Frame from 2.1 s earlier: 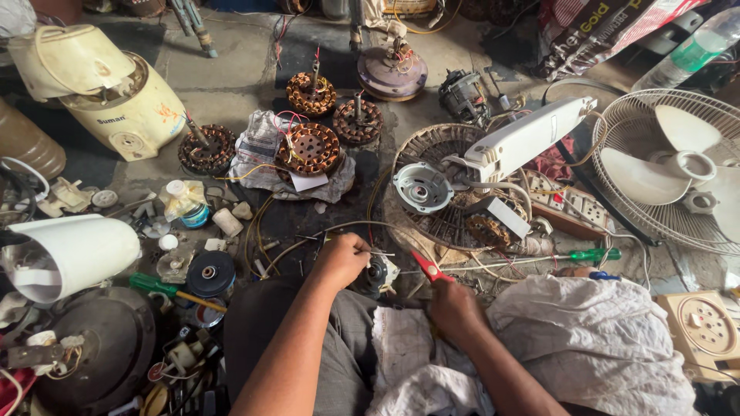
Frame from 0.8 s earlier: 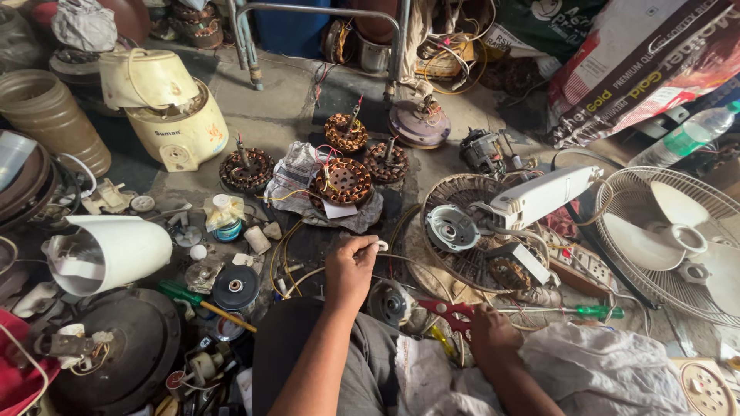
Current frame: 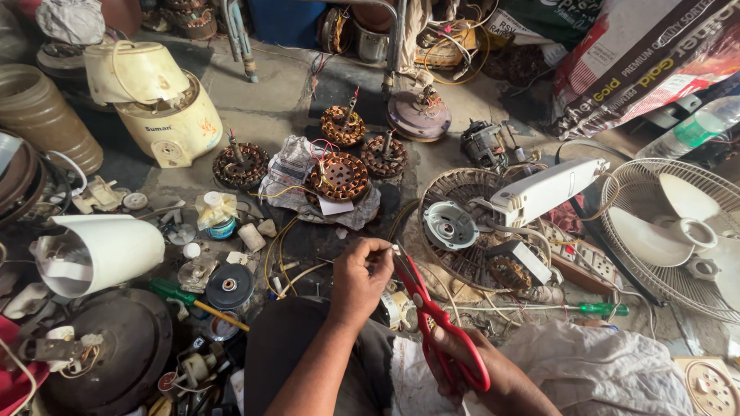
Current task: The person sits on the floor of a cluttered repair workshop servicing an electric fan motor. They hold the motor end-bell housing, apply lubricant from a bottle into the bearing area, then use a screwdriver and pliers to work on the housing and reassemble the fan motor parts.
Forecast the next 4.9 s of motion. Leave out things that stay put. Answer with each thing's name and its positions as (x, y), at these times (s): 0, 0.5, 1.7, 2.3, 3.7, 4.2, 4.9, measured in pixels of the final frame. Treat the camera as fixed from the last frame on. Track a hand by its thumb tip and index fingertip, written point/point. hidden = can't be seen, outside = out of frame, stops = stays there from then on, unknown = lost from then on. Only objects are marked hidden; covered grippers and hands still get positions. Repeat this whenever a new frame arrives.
red-handled scissors: (435, 317) (435, 313) (421, 319) (423, 322) (424, 328) (428, 311) (464, 287)
thin off-white sleeved wire: (394, 248) (401, 247) (392, 242) (394, 245) (378, 253) (380, 257) (399, 257)
left hand: (391, 251)/(388, 247) (391, 250)/(390, 247) (385, 248)/(389, 250) (389, 251)/(392, 252) (372, 250)/(380, 253) (372, 258)/(383, 255) (399, 260)/(405, 262)
right hand: (438, 324)/(434, 363) (440, 329)/(431, 351) (420, 337)/(415, 350) (422, 340)/(425, 359) (420, 350)/(418, 351) (430, 343)/(459, 339) (440, 315)/(446, 296)

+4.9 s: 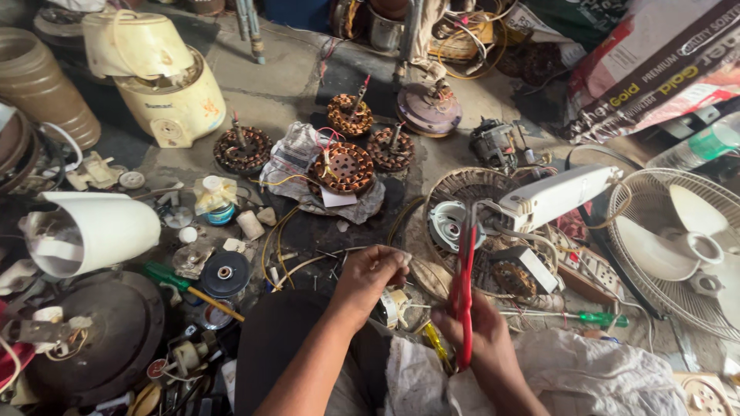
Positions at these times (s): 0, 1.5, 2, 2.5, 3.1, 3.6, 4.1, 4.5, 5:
red-handled scissors: (465, 289) (440, 312) (429, 314) (430, 317) (452, 318) (456, 319) (468, 326) stops
yellow-handled screwdriver: (435, 341) (435, 341) (435, 341) (435, 341) (435, 341) (435, 341) (396, 324) (417, 338) (397, 302)
thin off-white sleeved wire: (400, 254) (402, 247) (400, 252) (391, 249) (382, 251) (383, 251) (394, 249) stops
left hand: (400, 257)/(405, 259) (393, 256)/(400, 259) (398, 266)/(400, 265) (400, 263)/(410, 264) (363, 243)/(373, 239) (363, 233)/(361, 235) (372, 252)/(372, 252) (374, 257)/(377, 255) (379, 236)/(370, 232)
right hand: (438, 315)/(445, 296) (428, 330)/(444, 313) (414, 336)/(425, 327) (432, 331)/(417, 335) (456, 337)/(477, 329) (432, 344)/(434, 325) (414, 316)/(414, 310) (438, 299)/(415, 315) (387, 311)/(398, 300)

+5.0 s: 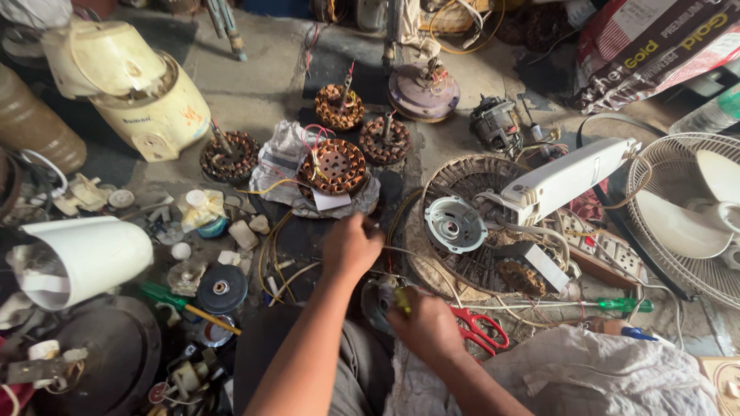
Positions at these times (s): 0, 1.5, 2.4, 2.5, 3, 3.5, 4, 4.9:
yellow-handled screwdriver: (401, 300) (491, 302) (515, 301) (490, 287) (464, 285) (526, 286) (507, 281) (482, 322)
grey motor end-bell housing with cream gearbox: (380, 302) (452, 293) (457, 306) (464, 307) (461, 298) (490, 305) (492, 287) (405, 275)
left hand: (378, 232)/(369, 228) (361, 250)/(352, 243) (413, 278)/(404, 254) (420, 279)/(410, 249) (422, 276)/(414, 252) (399, 266)/(386, 228) (420, 258)/(387, 214) (368, 258)/(392, 273)
right hand: (393, 308)/(405, 295) (458, 290)/(454, 280) (475, 281)/(481, 262) (467, 277)/(471, 251) (460, 276)/(460, 251) (491, 276)/(482, 268) (457, 265)/(448, 273) (468, 305)/(454, 315)

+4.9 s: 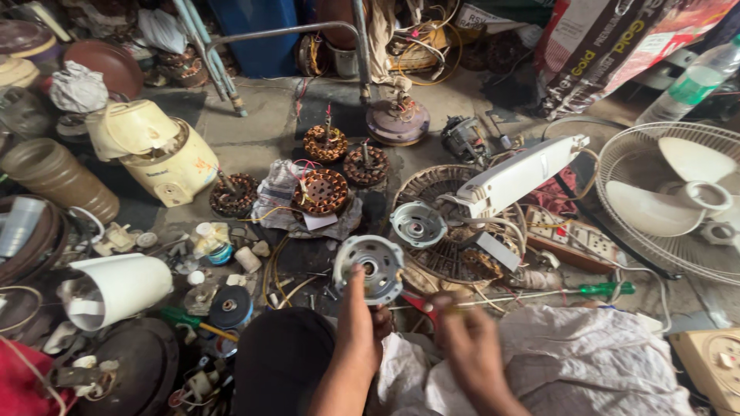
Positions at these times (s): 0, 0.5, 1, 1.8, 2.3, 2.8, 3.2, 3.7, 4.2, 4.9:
yellow-handled screwdriver: (453, 311) (494, 267) (490, 256) (454, 263) (467, 277) (478, 261) (481, 259) (477, 274) (462, 279) (497, 252)
grey motor end-bell housing with cream gearbox: (369, 268) (372, 239) (392, 220) (378, 229) (382, 236) (392, 246) (388, 240) (391, 244) (378, 243) (391, 239)
left hand: (354, 267)/(379, 281) (345, 252)/(359, 230) (380, 241)/(350, 196) (356, 249)/(352, 219) (376, 267)/(331, 216) (387, 273)/(343, 218) (370, 262)/(344, 217) (387, 269)/(344, 217) (361, 261)/(334, 225) (377, 262)/(351, 217)
right hand: (446, 301)/(437, 313) (515, 252)/(491, 252) (466, 250)/(466, 239) (441, 257)/(432, 247) (445, 272)/(443, 260) (450, 258)/(447, 257) (467, 256)/(460, 247) (449, 268)/(448, 259) (433, 281)/(434, 265) (498, 248)/(484, 239)

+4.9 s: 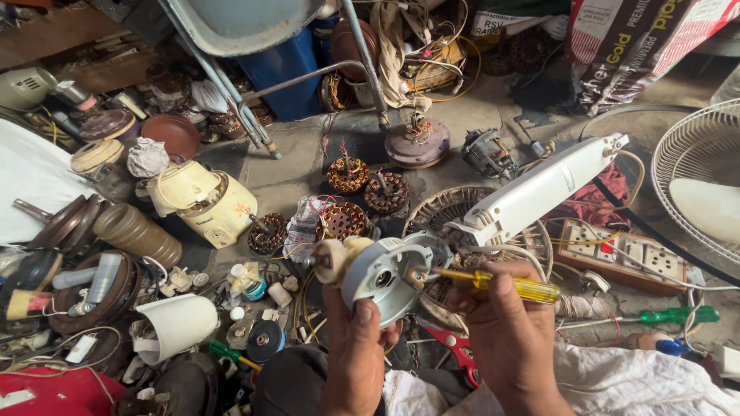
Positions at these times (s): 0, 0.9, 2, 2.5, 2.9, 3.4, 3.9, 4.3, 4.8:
yellow-handled screwdriver: (509, 285) (472, 306) (426, 386) (469, 410) (457, 405) (442, 380) (424, 389) (492, 371) (466, 347)
grey motor end-bell housing with cream gearbox: (385, 280) (384, 277) (333, 282) (337, 294) (338, 295) (339, 294) (381, 291) (380, 288) (389, 298)
left hand: (363, 308)/(349, 257) (360, 304)/(369, 277) (291, 308)/(333, 275) (295, 314)/(335, 293) (296, 312)/(338, 294) (300, 308)/(345, 291) (349, 300)/(379, 298) (338, 301)/(391, 296) (346, 308)/(394, 307)
right hand: (508, 281)/(493, 271) (456, 306)/(460, 293) (420, 398)/(433, 383) (471, 409)/(455, 375) (463, 415)/(457, 388) (447, 386)/(438, 368) (422, 377)/(412, 351) (462, 356)/(477, 338) (430, 340)/(445, 329)

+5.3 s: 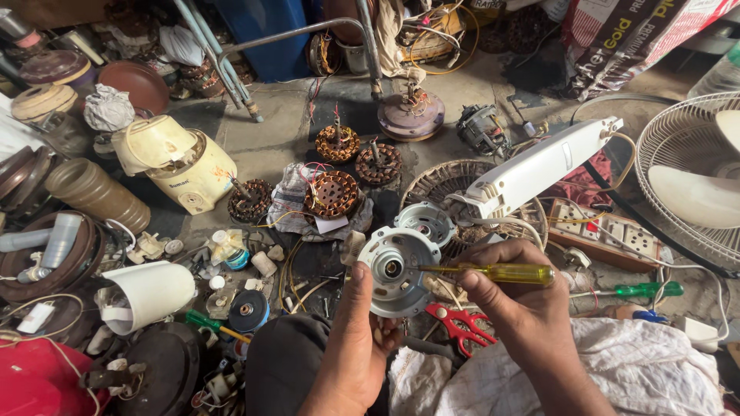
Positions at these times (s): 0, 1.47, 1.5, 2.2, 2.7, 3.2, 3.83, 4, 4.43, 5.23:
yellow-handled screwdriver: (503, 273) (518, 294) (519, 294) (468, 310) (473, 263) (489, 271) (498, 274) (500, 277) (507, 286) (524, 311)
grey motor end-bell housing with cream gearbox: (394, 269) (384, 272) (384, 273) (371, 270) (376, 272) (377, 276) (388, 266) (382, 262) (368, 253) (345, 237)
left hand: (354, 272)/(384, 277) (386, 306)/(340, 244) (383, 307)/(341, 245) (363, 304)/(330, 245) (368, 306)/(336, 248) (356, 308)/(337, 246) (356, 261)/(332, 215) unknown
right hand: (463, 278)/(473, 270) (485, 290)/(485, 281) (488, 290)/(486, 281) (426, 305)/(445, 288) (431, 266)/(438, 274) (487, 262)/(473, 271) (488, 278)/(483, 268) unknown

